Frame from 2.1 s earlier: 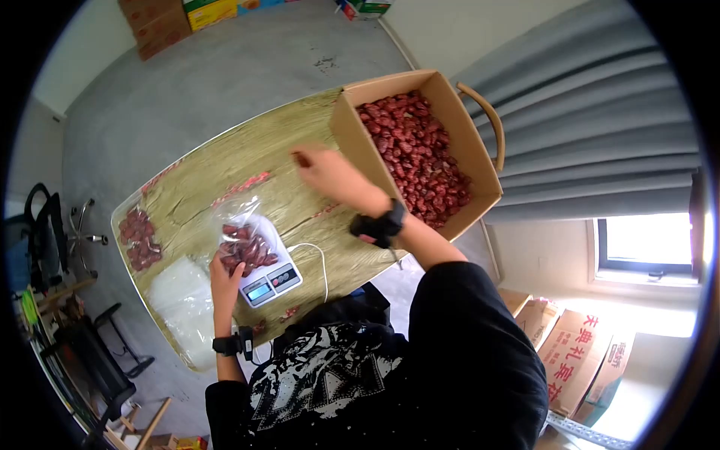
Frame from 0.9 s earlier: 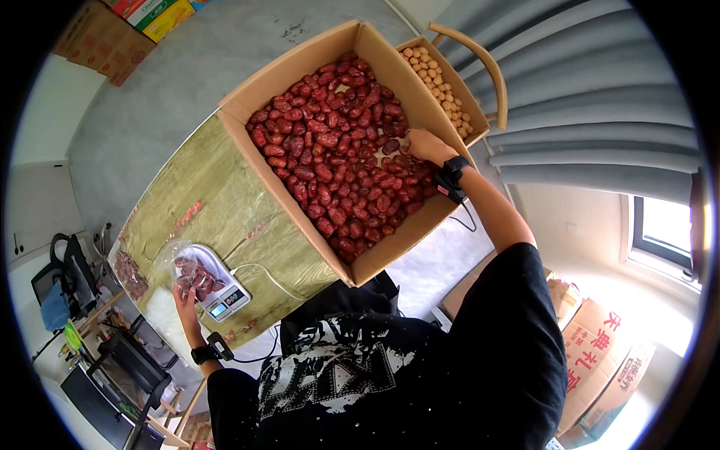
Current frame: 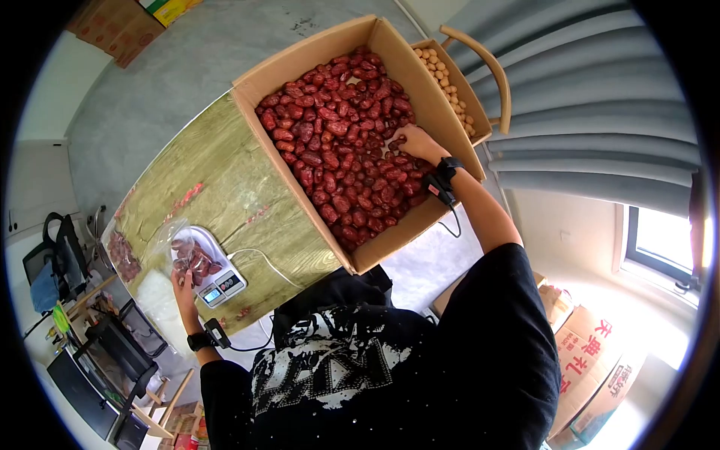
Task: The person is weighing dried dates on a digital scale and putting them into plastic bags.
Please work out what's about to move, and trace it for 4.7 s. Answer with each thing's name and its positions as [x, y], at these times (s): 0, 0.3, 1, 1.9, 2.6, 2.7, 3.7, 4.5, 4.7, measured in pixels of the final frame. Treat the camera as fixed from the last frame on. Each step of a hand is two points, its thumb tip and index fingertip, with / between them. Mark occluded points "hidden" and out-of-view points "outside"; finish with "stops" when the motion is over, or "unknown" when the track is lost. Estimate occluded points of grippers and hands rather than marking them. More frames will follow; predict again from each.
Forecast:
clear zip bag of red dates: [191, 256] [191, 256] [192, 252] [181, 267] [181, 264] [181, 264] [178, 267] [189, 257] [190, 255]
dried red date: hidden hidden [350, 136] [156, 244] hidden hidden hidden hidden hidden
left hand: [188, 272]/[178, 265] [189, 272]/[179, 264] [188, 277]/[175, 267] [157, 258]/[154, 253] [149, 290]/[139, 281] [152, 299]/[142, 291] [173, 285]/[159, 269] [187, 277]/[168, 264] [187, 276]/[171, 265]
right hand: [396, 146]/[394, 134] [397, 135]/[387, 123] [336, 149]/[343, 142] [155, 243]/[158, 236] [191, 222]/[194, 215] [206, 222]/[209, 217] [157, 239]/[155, 237] [196, 185]/[196, 170] [338, 158]/[345, 146]

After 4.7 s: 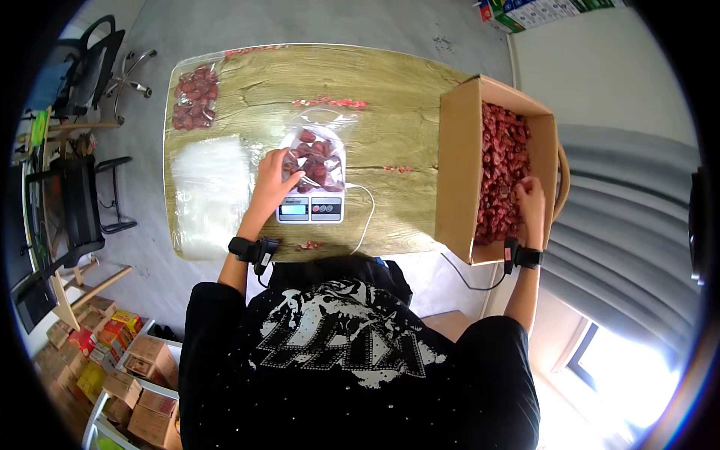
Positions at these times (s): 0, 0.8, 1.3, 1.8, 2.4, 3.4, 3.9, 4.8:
clear zip bag of red dates: [314, 155] [299, 154] [292, 155] [298, 157] [315, 159] stops
dried red date: hidden hidden hidden [522, 183] [331, 105] hidden hidden hidden
left hand: [301, 174]/[287, 149] [295, 167]/[286, 148] [288, 171]/[277, 150] [287, 173]/[277, 149] [309, 126]/[310, 115] [217, 182]/[214, 172] [245, 172]/[241, 160] [303, 179]/[291, 144]
right hand: [516, 184]/[522, 181] [490, 236]/[486, 229] [515, 197]/[512, 188] [518, 186]/[524, 182] [341, 102]/[342, 96] [404, 178]/[403, 175] [381, 146]/[377, 142] [434, 132]/[433, 111]

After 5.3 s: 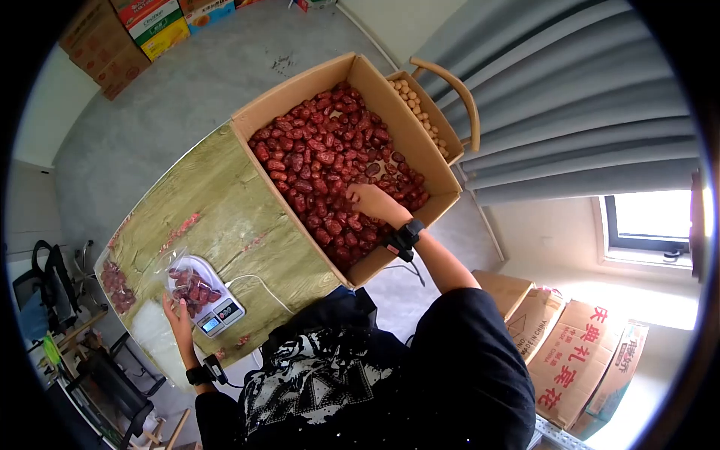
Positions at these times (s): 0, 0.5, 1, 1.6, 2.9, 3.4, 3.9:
clear zip bag of red dates: [191, 286] [189, 287] [190, 287] [190, 287] [180, 292] [180, 292] [172, 301]
dried red date: hidden hidden hidden [369, 148] [156, 260] hidden hidden
left hand: [181, 301]/[165, 293] [189, 305]/[172, 299] [185, 309]/[167, 304] [182, 300]/[170, 295] [157, 281]/[149, 271] [159, 282]/[155, 275] [137, 327]/[128, 318]
right hand: [354, 205]/[351, 195] [369, 130]/[366, 126] [375, 114]/[372, 107] [369, 151]/[364, 144] [158, 265]/[155, 255] [158, 264]/[159, 255] [206, 252]/[208, 244]

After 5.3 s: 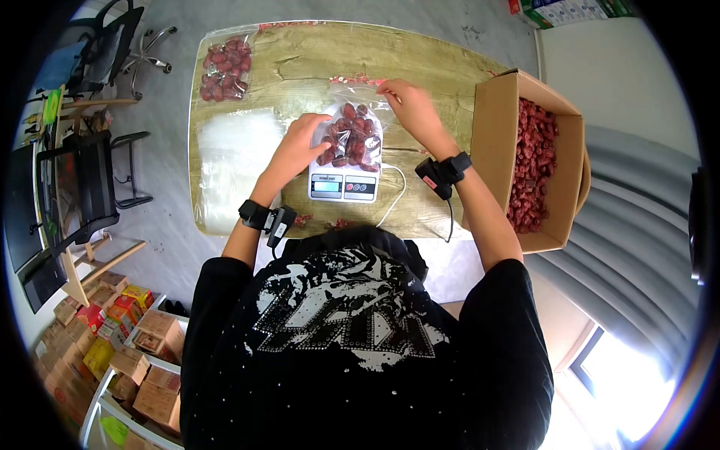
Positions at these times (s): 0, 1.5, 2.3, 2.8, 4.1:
left hand: [327, 144]/[330, 119] [325, 158]/[319, 132] [354, 176]/[348, 154] [348, 176]/[343, 153] [367, 184]/[359, 166]
right hand: [388, 94]/[383, 90] [523, 220]/[528, 215] [529, 221]/[534, 218] [543, 207]/[542, 202] [534, 176]/[535, 166]

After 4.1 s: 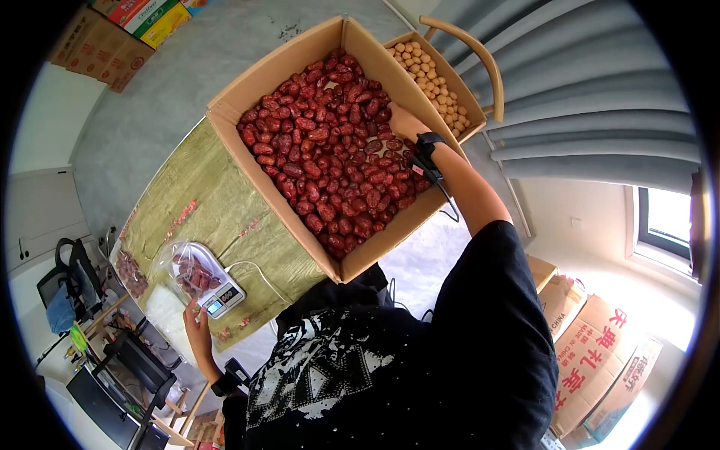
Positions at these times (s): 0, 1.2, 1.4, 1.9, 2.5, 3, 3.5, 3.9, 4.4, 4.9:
left hand: [203, 309]/[194, 300] [212, 306]/[206, 298] [213, 303]/[207, 296] [212, 307]/[204, 300] [207, 314]/[201, 307] [211, 316]/[205, 309] [215, 310]/[208, 300] [217, 311]/[211, 301] [221, 319]/[215, 311] [222, 322]/[216, 315]
right hand: [392, 120]/[387, 109] [366, 160]/[365, 160] [361, 164]/[359, 162] [334, 91]/[329, 91] [339, 85]/[342, 81] [362, 136]/[364, 127] [358, 185]/[359, 175] [373, 242]/[370, 241] [362, 239]/[359, 236] [355, 245]/[357, 235]

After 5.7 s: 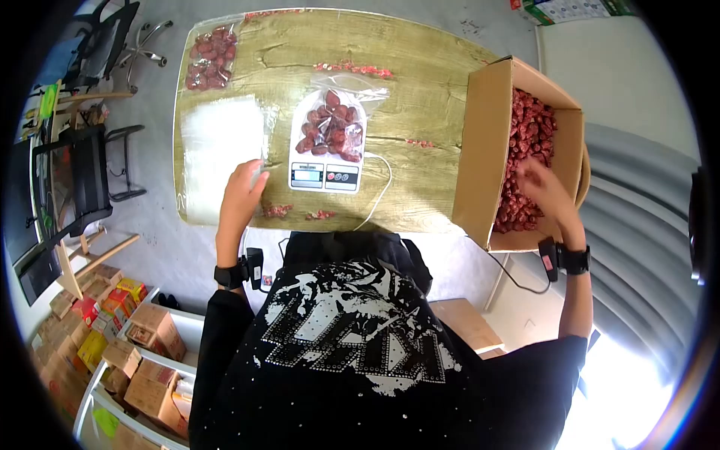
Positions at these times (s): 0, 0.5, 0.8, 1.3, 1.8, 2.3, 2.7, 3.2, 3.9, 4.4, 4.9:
clear zip bag of red dates: [332, 124] [333, 129] [334, 125] [331, 122] [331, 122] [331, 122] [330, 126] [320, 160] [327, 161] [343, 154] [354, 155]
dried red date: [525, 174] [361, 76] hidden hidden hidden hidden hidden hidden hidden hidden hidden
left hand: [265, 176]/[261, 163] [330, 88]/[331, 80] [330, 91]/[335, 80] [221, 142]/[217, 125] [235, 163]/[232, 150] [305, 93]/[307, 67] [321, 92]/[317, 90] [306, 145]/[303, 141] [318, 150]/[317, 145] [298, 147]/[296, 141] [337, 152]/[336, 136]
right hand: [518, 185]/[518, 178] [360, 77]/[365, 71] [363, 80]/[365, 75] [443, 156]/[435, 158] [413, 163]/[408, 161] [375, 102]/[384, 78] [378, 104]/[381, 102] [333, 152]/[338, 145] [337, 146]/[341, 139] [388, 144]/[394, 138] [397, 153]/[404, 147]

